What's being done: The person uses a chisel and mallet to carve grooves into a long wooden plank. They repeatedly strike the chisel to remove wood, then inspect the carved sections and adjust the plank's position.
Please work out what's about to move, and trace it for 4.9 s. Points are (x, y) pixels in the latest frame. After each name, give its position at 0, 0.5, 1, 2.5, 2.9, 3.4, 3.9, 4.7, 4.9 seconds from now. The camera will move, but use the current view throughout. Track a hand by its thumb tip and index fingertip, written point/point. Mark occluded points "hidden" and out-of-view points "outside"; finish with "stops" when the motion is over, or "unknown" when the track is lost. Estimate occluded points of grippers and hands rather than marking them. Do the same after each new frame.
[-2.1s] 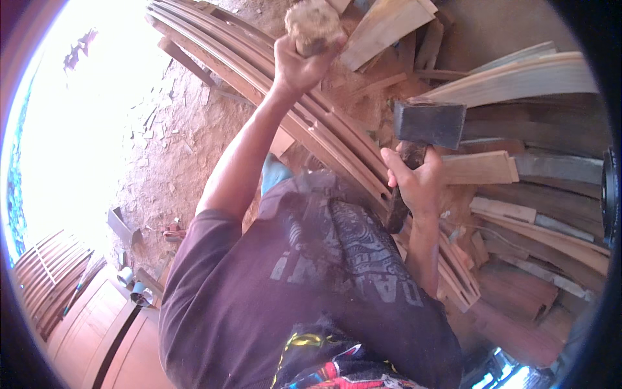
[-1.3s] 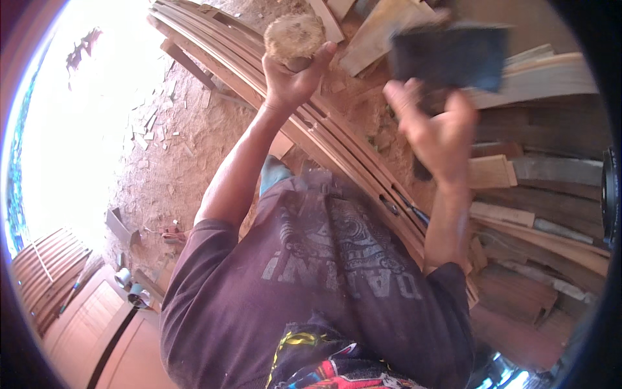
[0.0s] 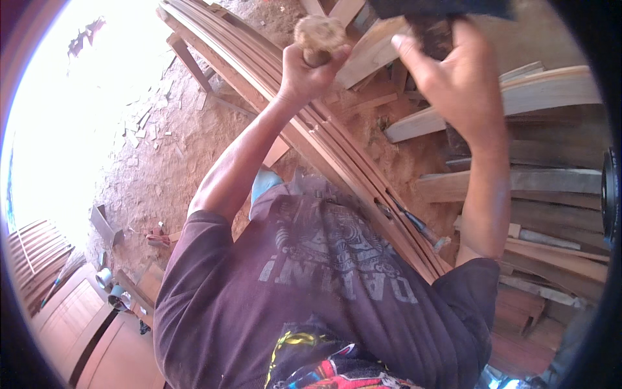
large chisel with frayed wooden handle: (318, 47) (314, 50) (310, 43) (336, 66) (321, 62) (328, 69) (334, 97) (309, 46) (312, 56)
dark square-headed mallet: (435, 29) (381, 36) (494, 66) (495, 73) (396, 81) (372, 182) (368, 193) (355, 159) (350, 146)
left hand: (349, 50)/(339, 49) (336, 48)/(330, 54) (344, 45)/(334, 46) (355, 70)/(349, 66) (341, 68)/(342, 58) (349, 83)/(346, 73) (329, 118)/(347, 92) (257, 106)/(273, 72) (257, 95)/(273, 61)
right hand: (404, 41)/(406, 27) (385, 66)/(396, 56) outside (435, 58)/(443, 69) (371, 102)/(380, 99) (358, 192)/(377, 186) (378, 147)/(398, 147) (315, 14)/(303, 39) (337, 42)/(325, 54)

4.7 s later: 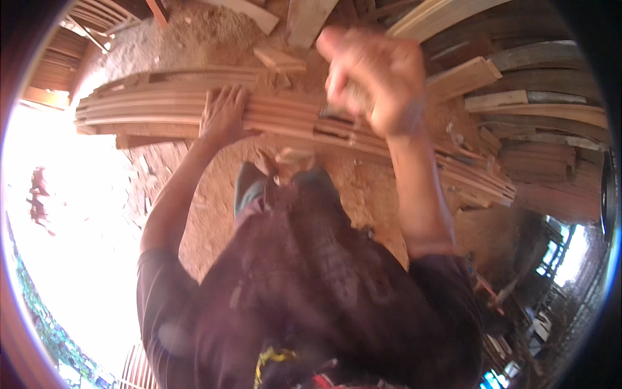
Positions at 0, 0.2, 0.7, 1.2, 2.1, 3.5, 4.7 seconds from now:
large chisel with frayed wooden handle: (356, 99) (370, 112) (384, 119) (329, 94) (391, 105) (411, 138) (406, 142)
left hand: (260, 134)/(247, 92) (251, 124)/(238, 81) (254, 128)/(239, 87) (258, 130)/(245, 89) (254, 136)/(241, 99) (257, 134)/(245, 98) (256, 137)/(245, 102)
right hand: (327, 43)/(333, 87) (396, 86)/(377, 98) (412, 105)/(393, 118) (296, 32)/(318, 69) (444, 119)/(439, 135) (429, 154)/(425, 129) (401, 143)/(409, 139)

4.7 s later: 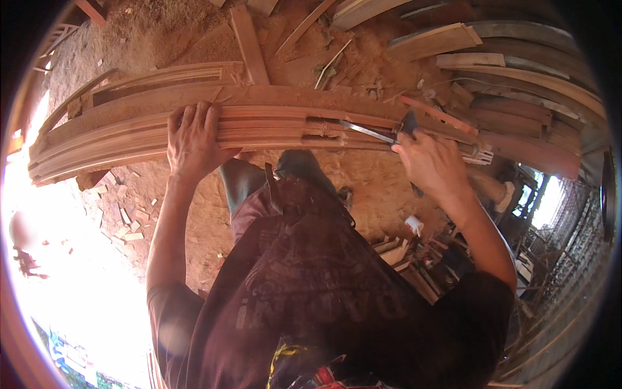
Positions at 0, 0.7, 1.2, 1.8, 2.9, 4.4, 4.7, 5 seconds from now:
large chisel with frayed wooden handle: (400, 143) (395, 138) (411, 139) (392, 131) (396, 155) (451, 148) (445, 141) (412, 147)
left hand: (233, 143)/(215, 108) (237, 142)/(221, 105) (232, 141)/(213, 105) (231, 140)/(213, 104) (233, 142)/(219, 96) (444, 156)/(449, 134) (433, 150)/(435, 129) (409, 156)/(409, 137)
right hand: (396, 146)/(402, 139) (425, 166)/(405, 135) (443, 163)/(436, 136) (413, 143)/(414, 122) (396, 160)/(402, 151) (483, 173)/(472, 144) (475, 166)/(466, 139) (428, 164)/(421, 139)

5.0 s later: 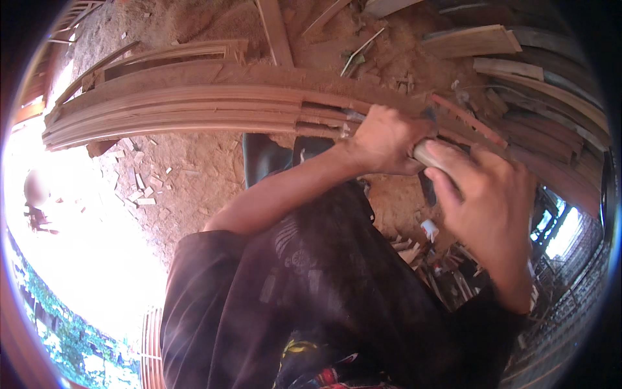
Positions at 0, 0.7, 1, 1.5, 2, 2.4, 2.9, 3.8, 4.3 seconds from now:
large chisel with frayed wooden handle: (422, 150) (430, 139) (434, 154) (363, 126) (390, 127) (408, 137) (428, 148) (422, 126) (425, 134)
left hand: (420, 160)/(423, 138) (421, 147)/(424, 128) (426, 153)/(431, 129) (380, 133)/(376, 104) (384, 125)/(380, 102) (292, 73)/(293, 64) (415, 145)/(426, 129) (410, 132)/(413, 118) (415, 137)/(417, 120)
right hand: (434, 173)/(431, 142) (442, 158)/(450, 139) (450, 179)/(460, 155) (342, 135)/(358, 127) (403, 194)/(411, 178) (119, 137)/(160, 123) (487, 179)/(475, 176) (473, 151)/(510, 96) (441, 157)/(445, 129)

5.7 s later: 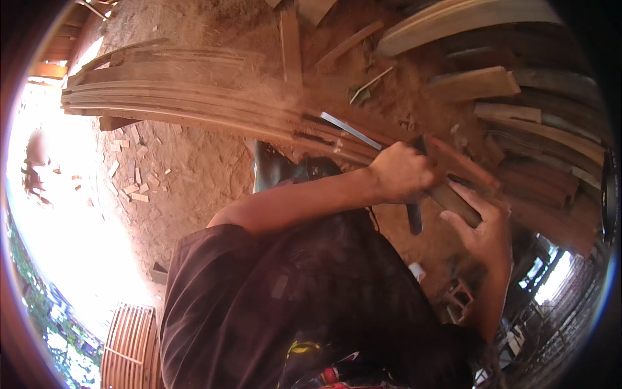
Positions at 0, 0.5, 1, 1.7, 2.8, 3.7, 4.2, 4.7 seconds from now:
large chisel with frayed wooden handle: (439, 190) (429, 178) (398, 153) (422, 185) (413, 155) (391, 149) (428, 162) (401, 162)
left hand: (420, 183)/(430, 171) (418, 182)/(427, 165) (388, 161)/(393, 144) (413, 190)/(423, 173) (401, 159)/(406, 145) (395, 160)/(401, 135) (405, 165)/(412, 147) (392, 168)/(403, 147)
right hand: (449, 212)/(454, 179) (446, 198)/(443, 169) (413, 172)/(417, 150) (434, 206)/(438, 181) (426, 163)/(438, 159) (405, 166)/(410, 143) (437, 185)/(446, 165) (413, 185)/(415, 163)

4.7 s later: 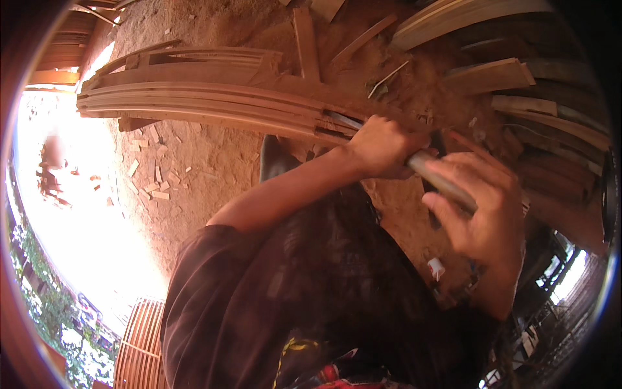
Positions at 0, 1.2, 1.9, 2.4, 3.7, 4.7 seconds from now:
large chisel with frayed wooden handle: (420, 162) (432, 155) (448, 158) (429, 169) (321, 81) (268, 84)
dark square-headed mallet: (431, 194) (431, 194) (431, 194) (431, 194) (431, 194) (417, 173)
left hand: (412, 168)/(422, 146) (418, 158)/(423, 142) (429, 159)/(437, 137) (357, 188)/(365, 160) (372, 97)/(361, 96) (332, 80)/(315, 87)
right hand: (432, 185)/(433, 163) (450, 159)/(454, 147) (464, 177)/(473, 160) (466, 222)/(477, 209) (442, 171)/(450, 104) (400, 179)/(405, 183)

